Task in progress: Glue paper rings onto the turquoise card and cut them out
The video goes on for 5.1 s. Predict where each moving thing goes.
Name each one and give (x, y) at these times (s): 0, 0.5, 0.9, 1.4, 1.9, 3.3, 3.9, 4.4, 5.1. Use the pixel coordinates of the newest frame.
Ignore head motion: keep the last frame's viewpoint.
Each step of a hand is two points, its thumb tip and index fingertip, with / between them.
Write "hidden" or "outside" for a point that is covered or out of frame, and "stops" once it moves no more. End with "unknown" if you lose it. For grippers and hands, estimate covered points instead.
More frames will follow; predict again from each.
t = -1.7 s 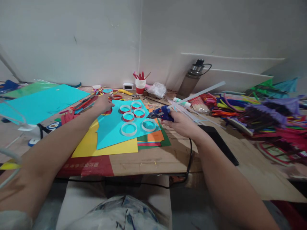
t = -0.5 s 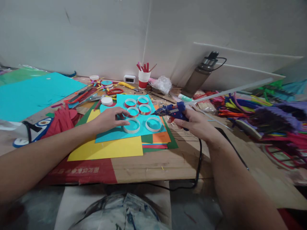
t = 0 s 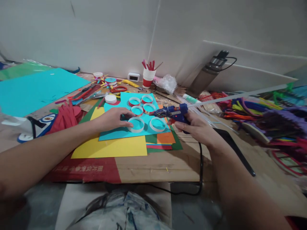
blue hot glue gun: (176, 112) (174, 113) (172, 114) (173, 107) (165, 110) (160, 118) stops
left hand: (134, 126)/(136, 117) (136, 132)/(139, 119) (137, 132)/(139, 120) (138, 132)/(138, 120) stops
right hand: (174, 122)/(171, 120) (172, 122)/(170, 120) (170, 123)/(168, 121) (170, 118)/(166, 110) (163, 120)/(160, 119) (160, 126)/(159, 127) (160, 126)/(159, 127) (160, 126)/(159, 126) (160, 126)/(161, 128)

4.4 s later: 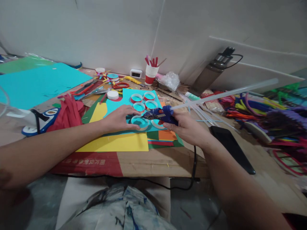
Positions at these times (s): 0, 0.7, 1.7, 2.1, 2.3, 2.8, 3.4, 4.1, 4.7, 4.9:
blue hot glue gun: (163, 114) (162, 115) (164, 113) (169, 110) (170, 110) (170, 110) (169, 110) (167, 111) (159, 116) (157, 116)
left hand: (141, 129)/(142, 116) (141, 129)/(142, 116) (140, 132)/(141, 115) (140, 116)/(139, 113) (139, 113)/(137, 113) (137, 111)/(136, 113) (141, 125)/(145, 112) (140, 127)/(145, 111) (140, 128)/(145, 111) (140, 128)/(145, 105)
right hand: (162, 122)/(161, 122) (162, 122)/(163, 125) (163, 122)/(163, 123) (167, 120)/(164, 117) (167, 120)/(165, 116) (167, 119)/(165, 116) (167, 120)/(165, 119) (166, 121)/(163, 118) (158, 125)/(157, 124) (157, 125)/(156, 123)

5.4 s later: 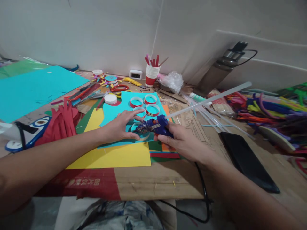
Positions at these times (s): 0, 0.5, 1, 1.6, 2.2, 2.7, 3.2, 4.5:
right hand: (156, 135)/(157, 135) (155, 134)/(155, 134) (155, 134)/(150, 127) (154, 135)/(150, 130) (157, 134)/(152, 126) (155, 134)/(151, 126) (156, 137)/(150, 129) (157, 134)/(152, 127)

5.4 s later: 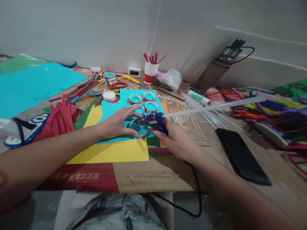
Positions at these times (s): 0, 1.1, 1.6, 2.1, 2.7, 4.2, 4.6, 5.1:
right hand: (155, 130)/(151, 124) (157, 131)/(156, 128) (157, 131)/(155, 127) (157, 131)/(155, 128) (157, 131)/(153, 126) (157, 132)/(154, 128) (153, 132)/(149, 127) (152, 133)/(148, 127)

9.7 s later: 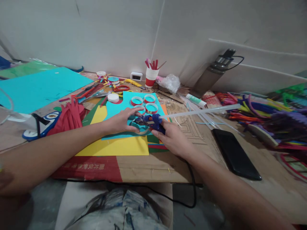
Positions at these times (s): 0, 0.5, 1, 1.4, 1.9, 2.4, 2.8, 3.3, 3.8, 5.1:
right hand: (153, 130)/(149, 124) (153, 129)/(150, 122) (153, 129)/(150, 122) (152, 129)/(149, 123) (153, 128)/(150, 122) (152, 131)/(148, 122) (152, 129)/(150, 123) (154, 129)/(151, 123) (155, 129)/(152, 124) (157, 130)/(155, 128)

